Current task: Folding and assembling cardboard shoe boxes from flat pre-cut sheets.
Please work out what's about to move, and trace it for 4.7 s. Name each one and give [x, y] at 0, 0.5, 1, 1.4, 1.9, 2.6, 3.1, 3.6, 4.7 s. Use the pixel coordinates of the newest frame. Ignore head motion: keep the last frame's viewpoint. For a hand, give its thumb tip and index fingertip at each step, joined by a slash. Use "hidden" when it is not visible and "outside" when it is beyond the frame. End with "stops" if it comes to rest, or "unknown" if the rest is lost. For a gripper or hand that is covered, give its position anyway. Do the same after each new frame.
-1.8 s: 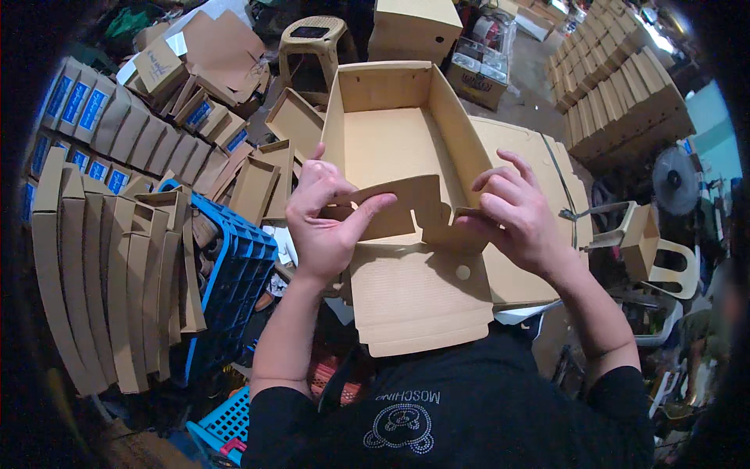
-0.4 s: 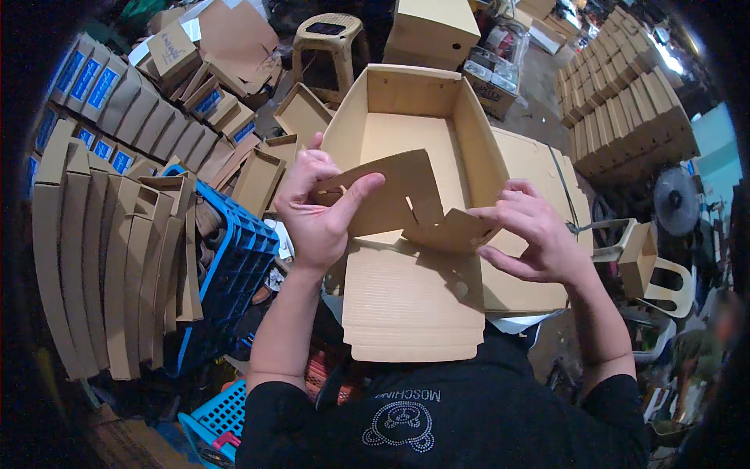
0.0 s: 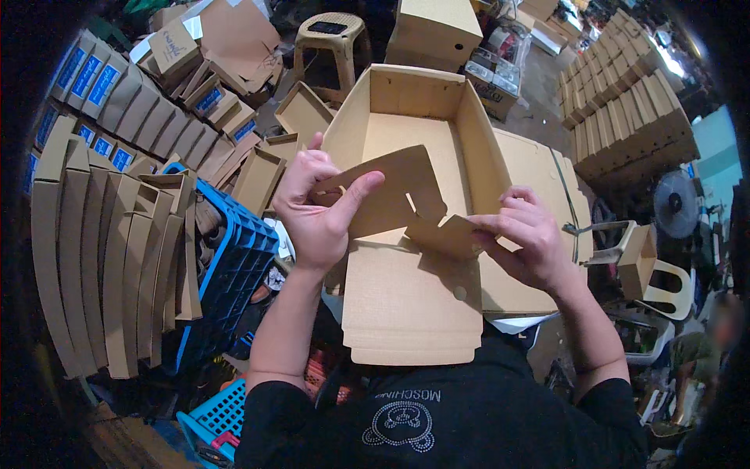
open cardboard shoe box base: [414, 164] [416, 156] [419, 154] [410, 155] [418, 157] [430, 161] [460, 173] [481, 208] [460, 192]
left hand: [378, 176]/[346, 185] [413, 207]/[382, 207] [420, 214]/[388, 212] [404, 193]/[375, 202] [434, 221]/[409, 222] [409, 230]/[395, 218] [375, 199]/[369, 145] [340, 219]/[311, 196] [343, 188]/[335, 156]
right hand: [481, 235]/[474, 221] [470, 228]/[467, 217] [465, 240]/[459, 228] [469, 239]/[461, 227] [468, 244]/[460, 231] [480, 239]/[486, 226] [463, 250]/[467, 238] [537, 250]/[537, 204] [501, 274]/[498, 261]

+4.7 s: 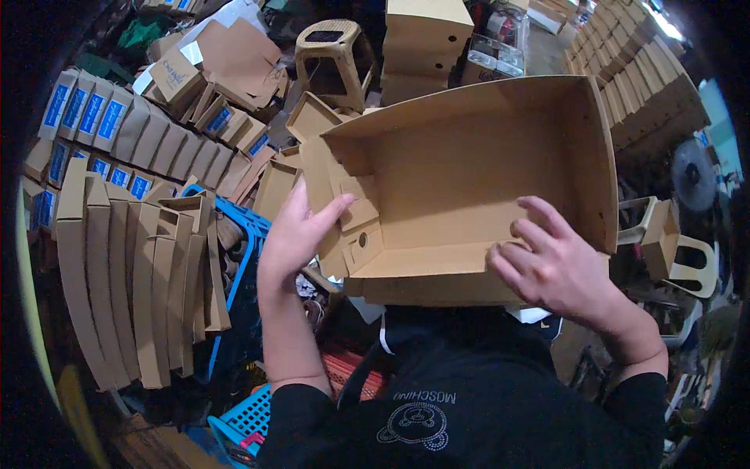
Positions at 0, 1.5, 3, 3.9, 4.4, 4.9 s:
open cardboard shoe box base: [463, 188] [444, 210] [440, 221] [448, 212] [454, 212] [448, 221]
left hand: [349, 196]/[339, 165] [252, 161]/[275, 130] [296, 156]/[279, 141] [269, 159]/[283, 134] [296, 163]/[303, 140] [308, 159]/[289, 145]
right hand: [512, 267]/[508, 254] [598, 265]/[590, 211] [558, 311]/[584, 233] [571, 281]/[589, 208] [564, 290]/[600, 205] [547, 295]/[599, 205]

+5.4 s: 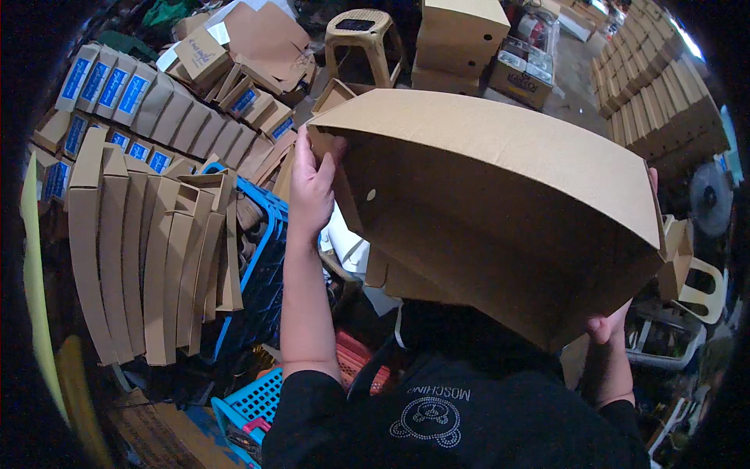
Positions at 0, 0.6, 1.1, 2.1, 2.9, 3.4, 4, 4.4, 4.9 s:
left hand: [333, 141]/[326, 115] [337, 138]/[334, 121] [329, 140]/[331, 124] [334, 151]/[329, 126] [334, 149]/[329, 133] [324, 154]/[326, 134] [327, 155]/[329, 133] [322, 153]/[323, 135] [358, 152]/[341, 119]
right hand: [571, 323]/[610, 248] [573, 317]/[618, 240] [581, 330]/[604, 263] [589, 312]/[639, 246] [579, 343]/[619, 277] [580, 342]/[615, 275] [578, 346]/[609, 277] [557, 359]/[598, 281] [597, 327]/[629, 248]

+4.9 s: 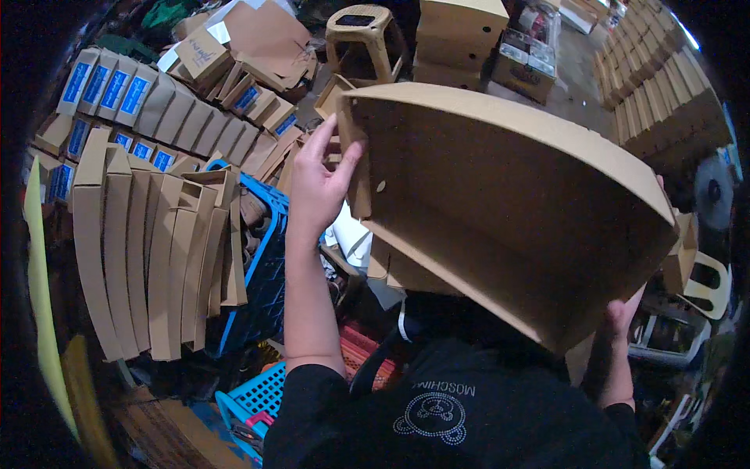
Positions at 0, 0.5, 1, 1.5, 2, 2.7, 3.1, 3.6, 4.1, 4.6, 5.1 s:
open cardboard shoe box base: [492, 209] [508, 197] [501, 201] [496, 198] [498, 211] [489, 222] [494, 207] [510, 225] [508, 225] [507, 227] [510, 220]
left hand: [359, 145]/[342, 112] [392, 169]/[369, 115] [377, 163]/[364, 122] [375, 148]/[367, 152] [378, 148]/[366, 155] [350, 135]/[350, 133] [357, 146]/[348, 143] [425, 186]/[412, 134] [419, 192]/[411, 128] unknown
right hand: [602, 318]/[633, 239] [595, 292]/[652, 196] [577, 305]/[647, 204] [584, 304]/[640, 204] [629, 259]/[611, 211] [618, 280]/[619, 210] [624, 232]/[610, 200] [604, 198]/[601, 172] [598, 226]/[608, 243] [601, 257]/[612, 272] [599, 187]/[611, 209]

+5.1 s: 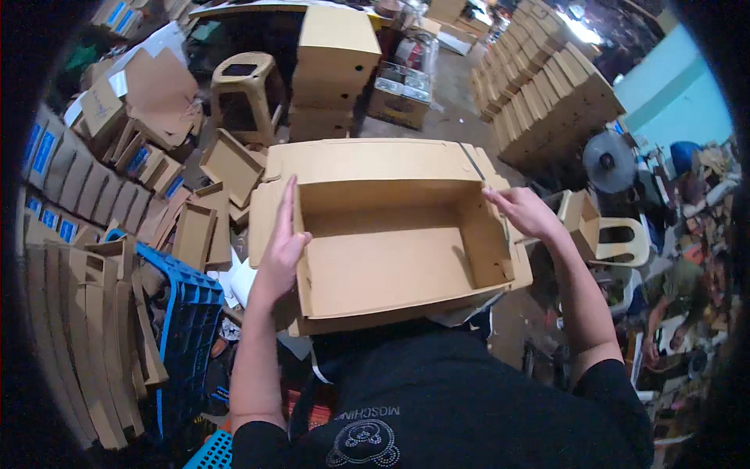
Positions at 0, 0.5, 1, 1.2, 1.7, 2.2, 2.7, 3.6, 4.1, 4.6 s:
open cardboard shoe box base: [398, 249] [421, 226] [405, 249] [405, 249] [405, 249] [405, 249] [405, 249] [400, 245] [407, 244] [380, 243]
cardboard shoe box lid: [47, 346] [47, 346] hidden hidden hidden [453, 139] [409, 232] [390, 228] [392, 226] [375, 226]
left hand: [306, 237]/[295, 177] [330, 226]/[309, 173] unknown
right hand: [483, 196]/[499, 213] [491, 183]/[502, 194] [493, 179]/[486, 180] [486, 186]/[483, 201] [505, 177]/[520, 146] [550, 167]/[557, 131] [498, 224]/[502, 185] [464, 206]/[476, 169] [467, 198]/[457, 189] [456, 216]/[468, 193]

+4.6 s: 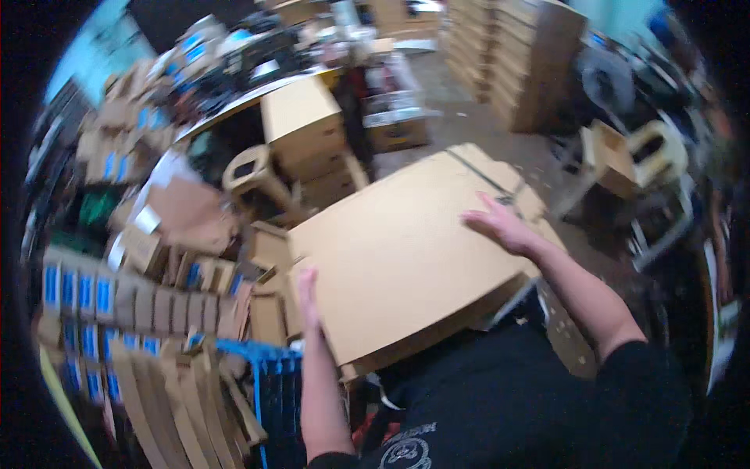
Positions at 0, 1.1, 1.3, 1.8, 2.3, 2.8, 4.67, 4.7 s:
open cardboard shoe box base: [410, 276] [272, 117] [260, 96] [281, 108] [285, 113] stops
cardboard shoe box lid: [404, 260] [242, 100] [249, 69] [280, 80] stops
flat pre-cut cardboard sheet: [469, 174] [469, 174] [469, 174] [469, 174] [469, 174] [469, 174] [367, 298] [384, 283]
left hand: [313, 274]/[323, 262] [196, 161]/[219, 141] [205, 105]/[222, 102] [250, 104]/[246, 137] [294, 179]/[281, 182] [323, 240]/[307, 228] [312, 297]/[298, 269] [289, 282]/[269, 262]
right hand: [467, 223]/[476, 193] [480, 197]/[468, 179] [468, 241]/[465, 213] [459, 272]/[458, 239] [451, 274]/[448, 229] [439, 286]/[437, 234] [427, 202]/[420, 173] [429, 204]/[420, 175]

